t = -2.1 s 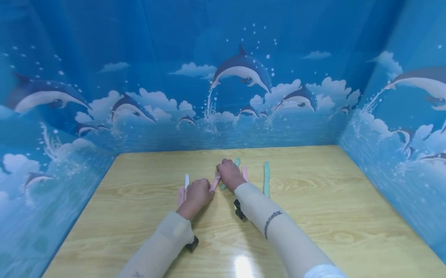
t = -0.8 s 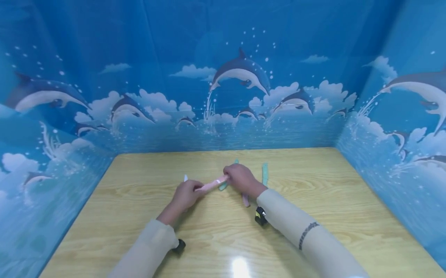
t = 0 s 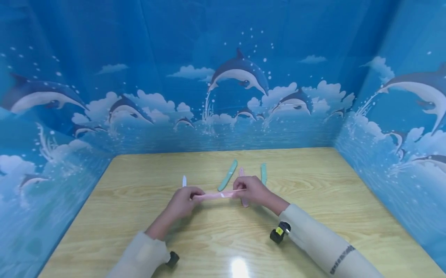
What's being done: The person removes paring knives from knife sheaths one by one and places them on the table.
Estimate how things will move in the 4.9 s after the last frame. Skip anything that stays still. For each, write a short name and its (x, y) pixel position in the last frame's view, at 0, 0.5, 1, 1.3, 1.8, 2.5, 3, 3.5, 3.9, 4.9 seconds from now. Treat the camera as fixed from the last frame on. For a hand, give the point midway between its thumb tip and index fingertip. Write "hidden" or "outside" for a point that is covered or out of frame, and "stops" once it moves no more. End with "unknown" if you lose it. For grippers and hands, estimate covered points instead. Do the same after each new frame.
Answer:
pink-handled paring knife: (215, 196) (220, 200) (225, 204) (227, 206) (228, 213) (226, 214) (226, 217) (224, 219) (222, 218) (220, 214)
pink knife sheath: (232, 194) (238, 192) (237, 187) (233, 186) (227, 190) (225, 191) (224, 193) (223, 196) (222, 195) (218, 189)
left hand: (203, 199) (208, 207) (217, 219) (225, 223) (229, 229) (228, 223) (226, 212) (225, 210) (223, 210) (220, 202)
right hand: (232, 194) (237, 192) (236, 183) (230, 178) (222, 181) (220, 183) (219, 185) (219, 188) (225, 184) (218, 221)

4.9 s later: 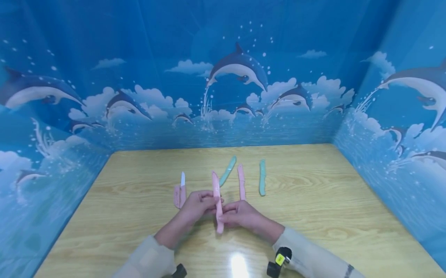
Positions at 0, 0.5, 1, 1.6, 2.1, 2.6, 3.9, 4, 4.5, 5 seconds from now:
pink-handled paring knife: (219, 210) (219, 209) (218, 210) (222, 206) (225, 201) (227, 197) (225, 199) stops
pink knife sheath: (216, 186) (215, 186) (212, 190) (206, 194) (207, 199) (209, 201) (212, 203) stops
left hand: (219, 199) (218, 199) (212, 193) (204, 192) (201, 197) (203, 202) (215, 197) (215, 198) (213, 203) (212, 203)
right hand: (217, 217) (213, 223) (216, 227) (227, 217) (236, 205) (240, 193) (238, 195) (238, 195) (239, 196) (236, 192)

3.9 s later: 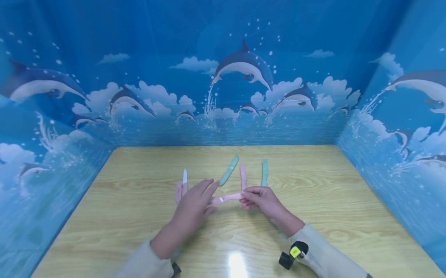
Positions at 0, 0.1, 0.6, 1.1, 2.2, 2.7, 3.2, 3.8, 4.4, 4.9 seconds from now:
left hand: (217, 196) (217, 197) (215, 202) (214, 202) (214, 204) (215, 207) stops
right hand: (241, 195) (240, 195) (241, 195) (239, 191) (233, 202) (233, 203) (234, 204) (236, 203) stops

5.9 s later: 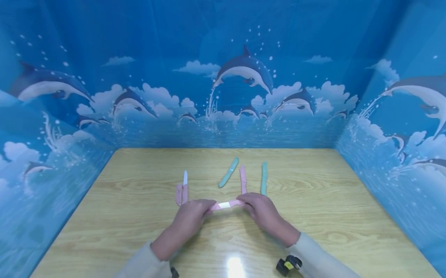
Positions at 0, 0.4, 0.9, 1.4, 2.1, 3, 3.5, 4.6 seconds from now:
pink knife sheath: (215, 207) (214, 207) (212, 207) (211, 206) (210, 206) (209, 205) (206, 204) (204, 205)
left hand: (213, 209) (212, 209) (211, 208) (210, 207) (209, 207) (207, 207) stops

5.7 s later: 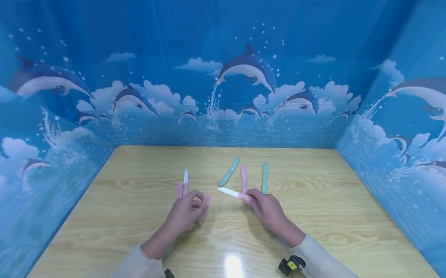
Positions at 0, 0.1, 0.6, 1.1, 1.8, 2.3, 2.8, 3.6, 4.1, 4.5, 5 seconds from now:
pink-handled paring knife: (239, 195) (241, 194) (245, 195) (245, 193) (243, 193) (236, 194) (222, 188) (204, 185) (200, 186) (201, 190) (199, 190)
pink knife sheath: (205, 207) (205, 207) (205, 208) (206, 207) (208, 208) (207, 204) (202, 199) (194, 193) (194, 193) (196, 197) (195, 198)
left hand: (206, 205) (206, 205) (207, 204) (206, 204) (206, 203) (204, 198) (198, 192) (190, 186) (190, 182) stops
right hand: (245, 199) (244, 199) (245, 202) (245, 201) (243, 201) (235, 202) (220, 197) (203, 193) (199, 193) stops

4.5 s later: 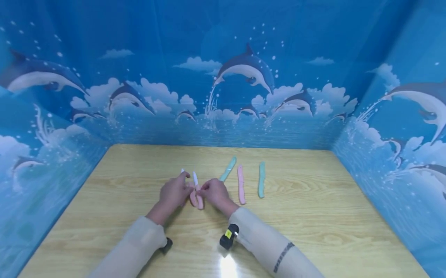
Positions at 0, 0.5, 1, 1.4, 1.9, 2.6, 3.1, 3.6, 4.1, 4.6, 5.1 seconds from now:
left hand: (190, 182) (189, 183) (189, 184) (190, 184) (194, 182) (208, 183) (216, 182) (219, 183) (221, 184) (217, 183) (216, 180)
right hand: (198, 193) (196, 191) (196, 189) (196, 188) (202, 185) (224, 170) (232, 167) (229, 162) (229, 168) (228, 167) (231, 165)

